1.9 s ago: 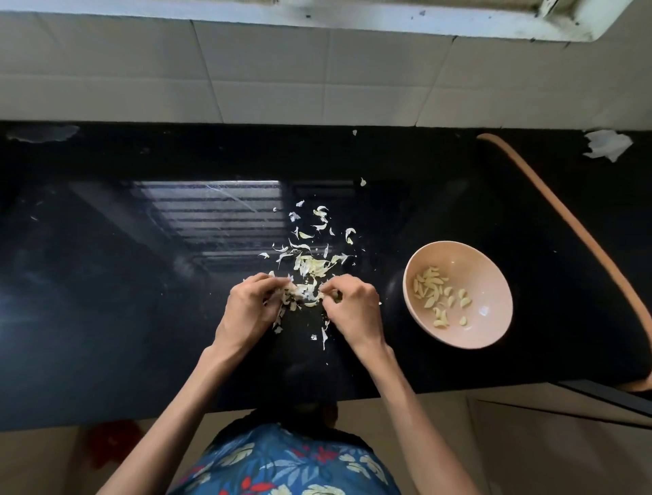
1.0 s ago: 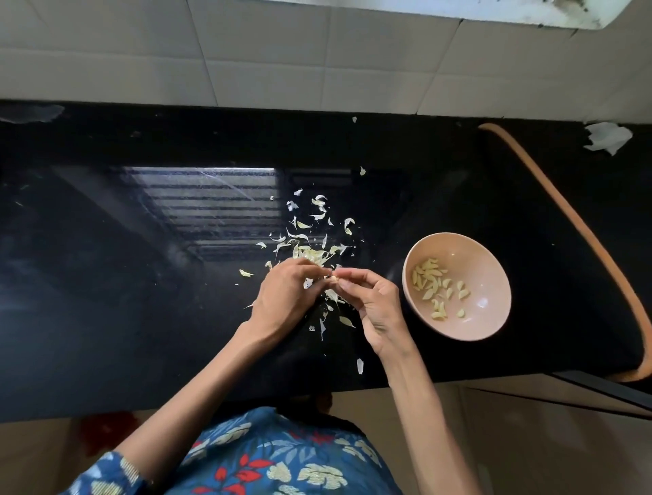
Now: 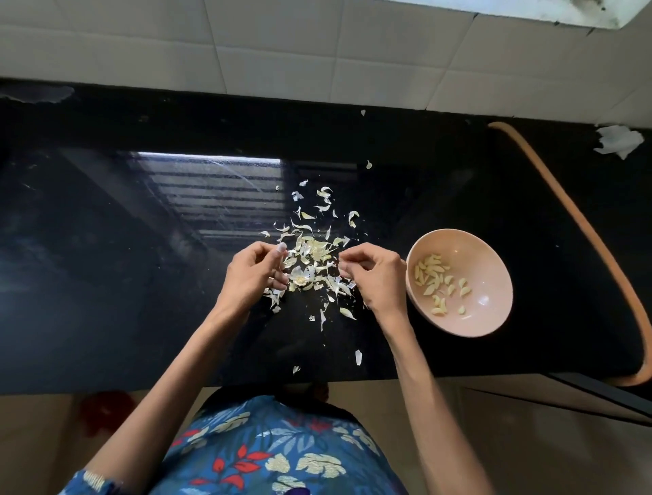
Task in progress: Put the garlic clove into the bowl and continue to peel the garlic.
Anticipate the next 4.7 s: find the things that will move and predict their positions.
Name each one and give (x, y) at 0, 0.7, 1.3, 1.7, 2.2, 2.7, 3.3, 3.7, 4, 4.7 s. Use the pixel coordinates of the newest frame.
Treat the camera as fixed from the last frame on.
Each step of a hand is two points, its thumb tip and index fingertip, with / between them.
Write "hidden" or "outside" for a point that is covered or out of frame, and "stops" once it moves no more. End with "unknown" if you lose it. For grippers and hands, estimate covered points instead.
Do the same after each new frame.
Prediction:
small garlic clove: (341, 265) (324, 261) (322, 290) (326, 296) (330, 302) (333, 281) (335, 278) (342, 277) (342, 275) (345, 268)
left hand: (282, 245)/(287, 258) (258, 251)/(280, 251) (324, 288)/(320, 287) (305, 281)/(300, 283) (317, 283)/(323, 280) (333, 279)/(330, 275) (333, 277)/(335, 285) (331, 277)/(330, 270) (331, 274)/(332, 266) (337, 269)/(342, 270)
right hand: (347, 265)/(341, 256) (321, 263)/(319, 259) (322, 295)/(325, 299) (327, 343)/(313, 339) (329, 306)/(329, 300) (335, 279)/(339, 280) (344, 276)/(342, 277) (342, 280)/(342, 281) (341, 281)/(339, 279) (360, 265)/(355, 265)

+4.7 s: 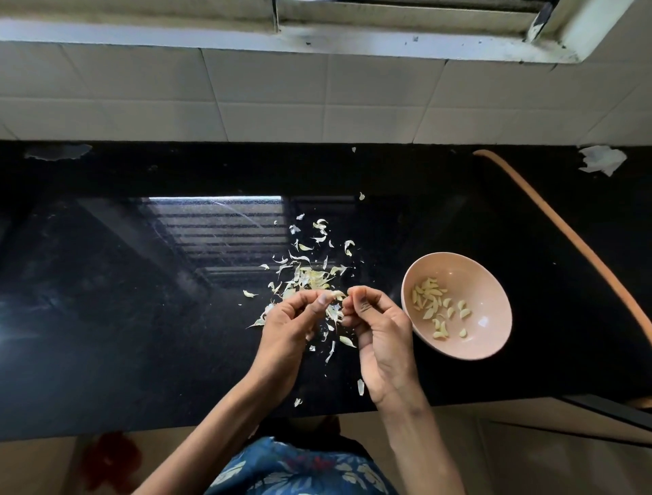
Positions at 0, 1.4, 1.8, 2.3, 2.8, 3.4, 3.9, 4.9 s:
small garlic clove: (338, 295) (329, 298) (330, 306) (319, 301) (312, 304) (316, 304) stops
left hand: (330, 296)/(336, 297) (320, 301)/(329, 298) (326, 306)/(329, 299) (310, 310)/(312, 302) (306, 311)/(308, 308) (311, 305)/(315, 300) (315, 309)/(318, 303) (321, 301)/(321, 301)
right hand: (352, 292)/(348, 292) (333, 298)/(330, 302) (337, 303)/(333, 306) (331, 302)/(334, 297) (320, 304)/(317, 301) (325, 303)/(323, 305) stops

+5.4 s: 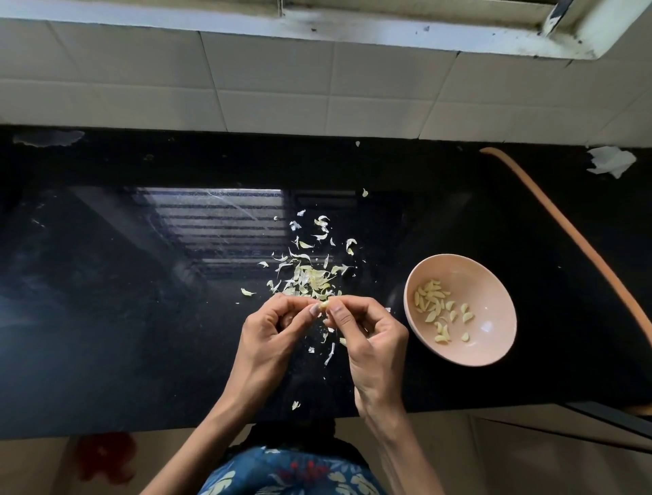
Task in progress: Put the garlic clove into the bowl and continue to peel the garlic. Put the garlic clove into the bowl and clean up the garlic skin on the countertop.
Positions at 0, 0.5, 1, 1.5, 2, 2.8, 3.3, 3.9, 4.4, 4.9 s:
left hand: (316, 306)/(322, 304) (311, 307)/(320, 309) (319, 314)/(326, 331) (324, 312)/(331, 309) (323, 303)/(322, 307) (315, 310)/(315, 320) (311, 310)/(314, 304) (313, 301)/(318, 306) (294, 287)/(320, 295) (304, 319)/(289, 325)
right hand: (332, 303)/(331, 305) (329, 308)/(326, 307) (325, 317)/(325, 312) (332, 310)/(335, 307) (332, 307)/(332, 307) (326, 317)/(322, 311) (342, 310)/(341, 302) (438, 312)/(428, 299) (300, 332)/(303, 315) (359, 330)/(363, 324)

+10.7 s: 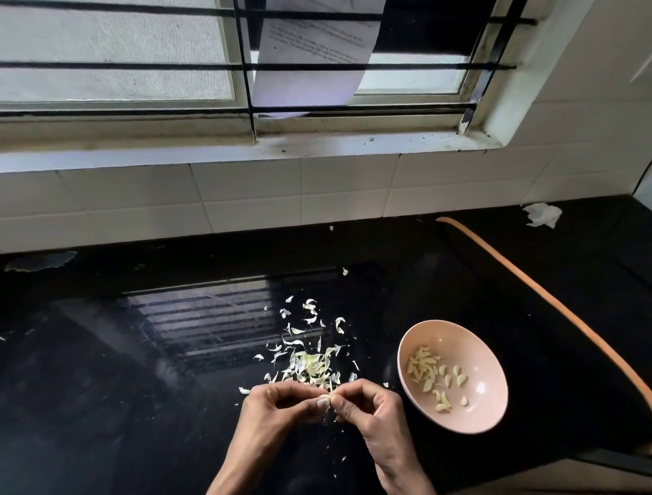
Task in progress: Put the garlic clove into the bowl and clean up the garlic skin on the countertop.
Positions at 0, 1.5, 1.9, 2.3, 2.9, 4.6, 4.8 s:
pale garlic clove: hidden (303, 379) (301, 381) (419, 356) (454, 416) stops
pile of garlic skins: (309, 365) (309, 365) (309, 365) (309, 365) (309, 365) (291, 408) (293, 412)

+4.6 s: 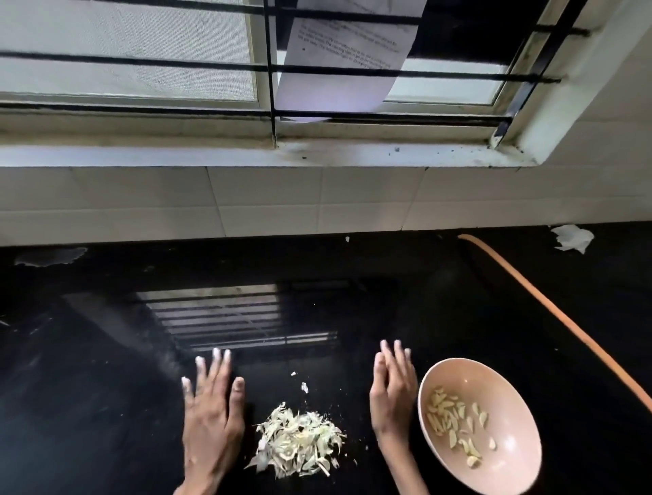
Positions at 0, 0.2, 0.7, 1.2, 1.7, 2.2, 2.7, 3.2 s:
pile of garlic skins: (297, 441) (299, 444) (304, 431) (296, 456) (316, 462) (333, 469) stops
left hand: (232, 382)/(224, 351) (267, 392)/(258, 361) (243, 390)/(251, 360) (247, 401)/(254, 367) (279, 427)/(290, 393) (262, 372)/(276, 347) (278, 415)/(281, 375) outside
right hand: (376, 360)/(377, 345) (337, 382)/(340, 349) (358, 244)/(353, 239) (281, 389)/(269, 378) (364, 425)/(341, 411) (287, 365)/(279, 344) (264, 434)/(240, 384) unknown

